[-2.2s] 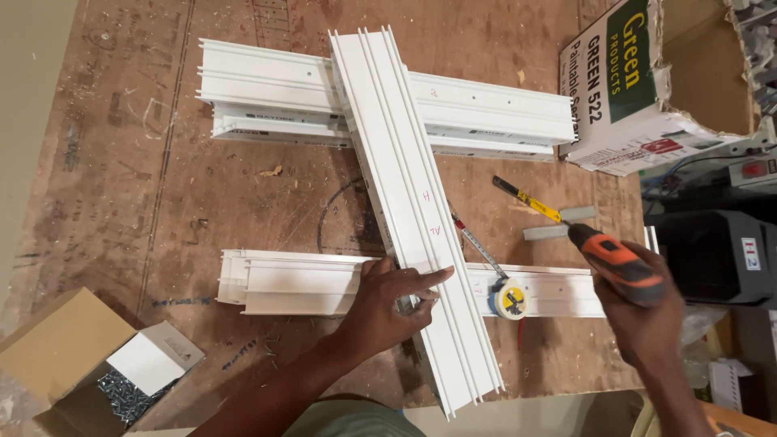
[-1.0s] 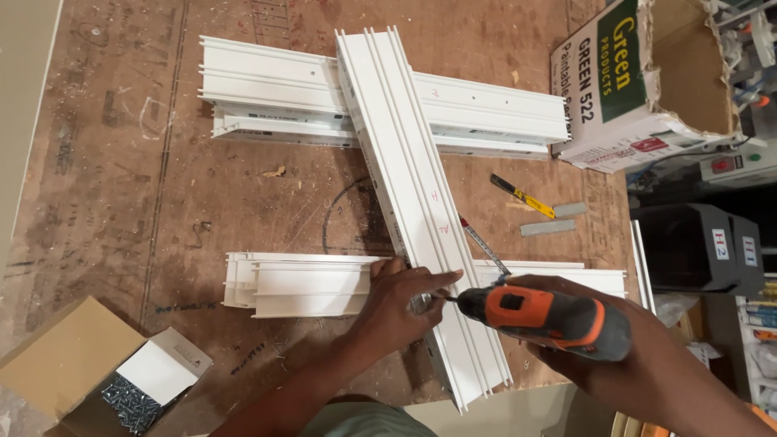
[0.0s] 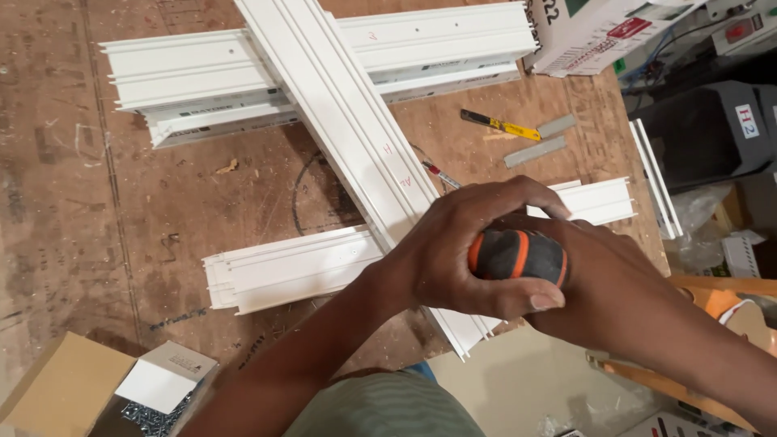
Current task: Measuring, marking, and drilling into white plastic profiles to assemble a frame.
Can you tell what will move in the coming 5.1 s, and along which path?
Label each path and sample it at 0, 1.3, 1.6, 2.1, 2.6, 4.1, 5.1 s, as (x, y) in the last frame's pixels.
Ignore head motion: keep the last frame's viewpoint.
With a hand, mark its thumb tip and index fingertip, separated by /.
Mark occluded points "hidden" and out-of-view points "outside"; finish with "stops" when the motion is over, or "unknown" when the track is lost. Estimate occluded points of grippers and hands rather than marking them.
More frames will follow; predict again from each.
orange and black cordless drill: (520, 257) (493, 247) (499, 247) (501, 293) (505, 322) (518, 233) (474, 193)
white plastic profile: (362, 152) (362, 152) (362, 152) (362, 152) (362, 152) (362, 152) (393, 177)
small metal screw: hidden hidden hidden hidden hidden (393, 223) (394, 206)
left hand: (545, 308)/(551, 225) (530, 291)/(503, 207) (540, 299)/(521, 208) (318, 305)/(319, 287) (265, 340)/(267, 331) (394, 232)/(400, 211) (372, 232)/(382, 168)
right hand: (524, 315)/(513, 274) (502, 291)/(480, 234) (515, 290)/(496, 248) (536, 328)/(476, 255) (526, 352)/(482, 278) (496, 279)/(489, 233) (460, 240)/(458, 205)

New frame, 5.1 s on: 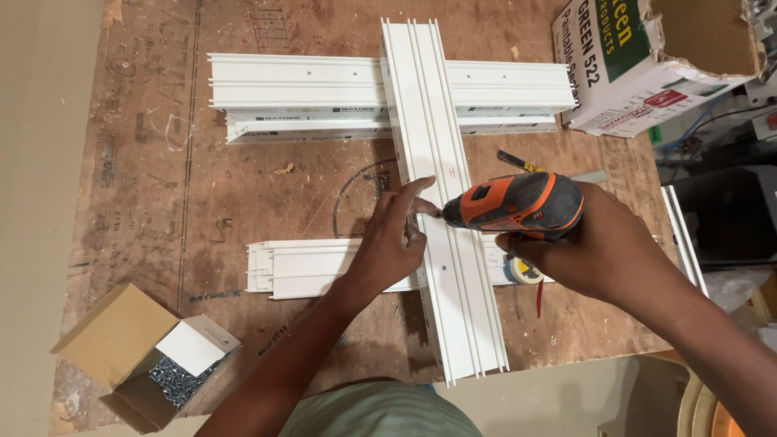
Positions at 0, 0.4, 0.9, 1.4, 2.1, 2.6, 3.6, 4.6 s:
orange and black cordless drill: (516, 205) (514, 205) (520, 192) (513, 182) (508, 186) (508, 184) (504, 182) (502, 182)
white plastic profile: (439, 188) (440, 188) (448, 153) stops
left hand: (413, 237)/(431, 179) (417, 238)/(432, 178) (486, 190)/(507, 130) (537, 199)/(536, 173) (532, 205)/(527, 175) (532, 207)/(526, 170) (527, 205)/(522, 169) (531, 210)/(518, 163)
right hand: (499, 246)/(499, 215) (501, 246)/(497, 216) (497, 243)/(513, 211) (498, 240)/(517, 209) (499, 239)/(512, 216) (508, 241)/(517, 213) (515, 238)/(517, 208) (504, 235)/(507, 201)

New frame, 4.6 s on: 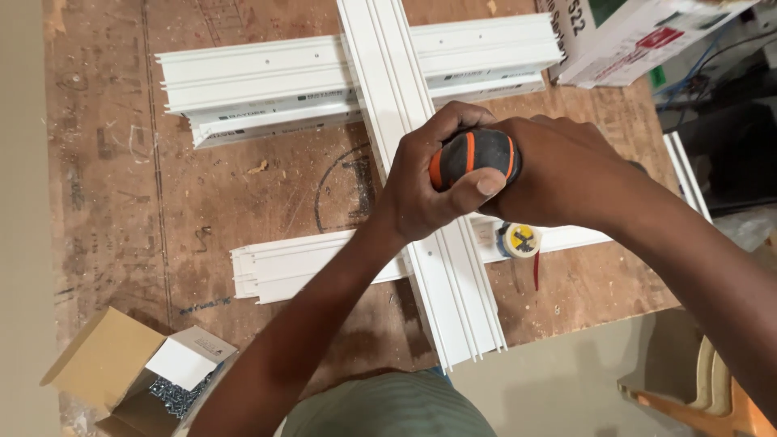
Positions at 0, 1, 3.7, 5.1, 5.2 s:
orange and black cordless drill: (476, 158) (600, 280) (554, 272) stops
white plastic profile: (403, 131) (420, 178) (389, 157) (397, 152) (395, 147)
left hand: (497, 190)/(488, 137) (415, 156)/(372, 156) (353, 148)/(370, 134) (384, 216)/(343, 168) (387, 217)/(343, 166)
right hand: (482, 215)/(483, 178) (574, 288)/(619, 264) (465, 292)/(462, 285) (551, 157)/(544, 131) (547, 158)/(539, 137)

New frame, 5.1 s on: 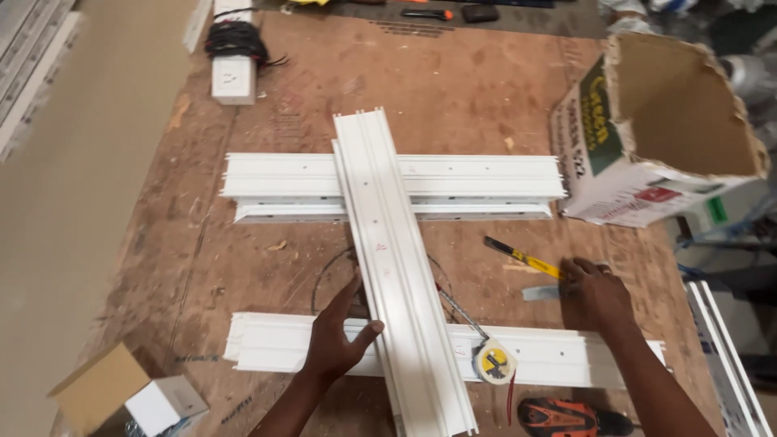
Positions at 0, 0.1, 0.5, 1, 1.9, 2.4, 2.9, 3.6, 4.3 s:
short metal reinforcement strip: hidden hidden (584, 280) (521, 414) outside outside outside outside hidden
right hand: (574, 288)/(567, 261) (570, 288)/(562, 266) (602, 282)/(605, 275) outside outside outside outside (439, 426)/(446, 413) (437, 418)/(444, 414)

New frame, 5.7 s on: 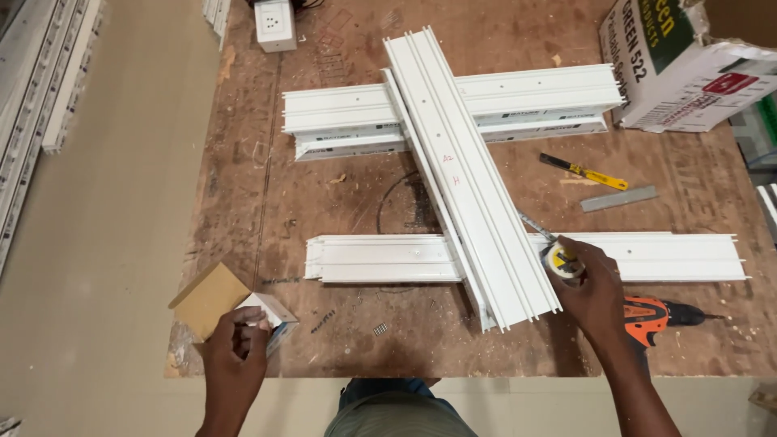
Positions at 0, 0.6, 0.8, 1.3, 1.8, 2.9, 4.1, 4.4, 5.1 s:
tape measure: (563, 260) outside outside outside (565, 425) (550, 390) (530, 354) (530, 355) outside
left hand: (265, 324)/(259, 314) (382, 309)/(383, 288) (397, 316)/(401, 289) (395, 316)/(397, 288) (394, 321)/(396, 295) (343, 318)/(333, 292) (252, 360)/(246, 346) (247, 361)/(249, 348) (318, 341)/(320, 325)
right hand: (547, 271)/(564, 240) (620, 432)/(601, 407) outside/(591, 423) (579, 431)/(574, 410) (572, 413)/(563, 396) (562, 372)/(551, 357) (546, 334)/(556, 325) (546, 336)/(555, 327) outside/(620, 424)

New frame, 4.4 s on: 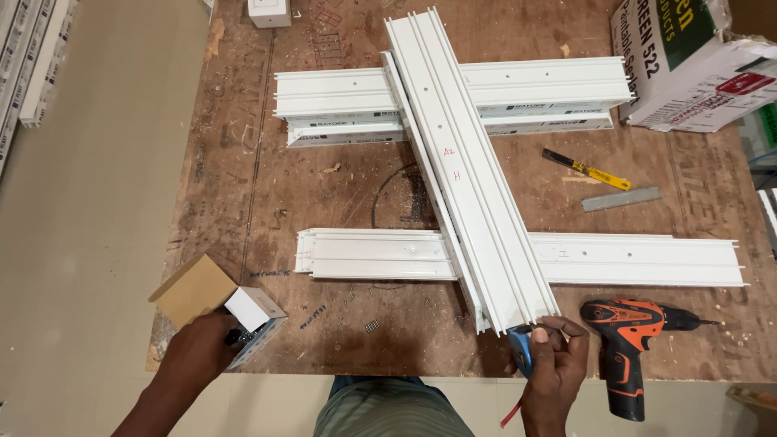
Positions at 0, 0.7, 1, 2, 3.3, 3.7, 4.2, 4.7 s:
tape measure: (521, 348) (597, 432) outside (532, 356) (532, 351) (532, 351) (589, 353) (602, 249)
left hand: (235, 347)/(237, 334) (306, 329)/(308, 314) (333, 324)/(338, 316) (418, 253)/(425, 246) (476, 226)/(491, 184) (478, 225)/(493, 187) (480, 225)/(497, 190) (477, 231)/(490, 189)
right hand: (538, 330)/(547, 321) (613, 428)/(606, 413) outside/(649, 428) (550, 333)/(561, 326) (551, 333)/(562, 324) (550, 334)/(563, 323) (614, 342)/(629, 341) (572, 243)/(624, 219)

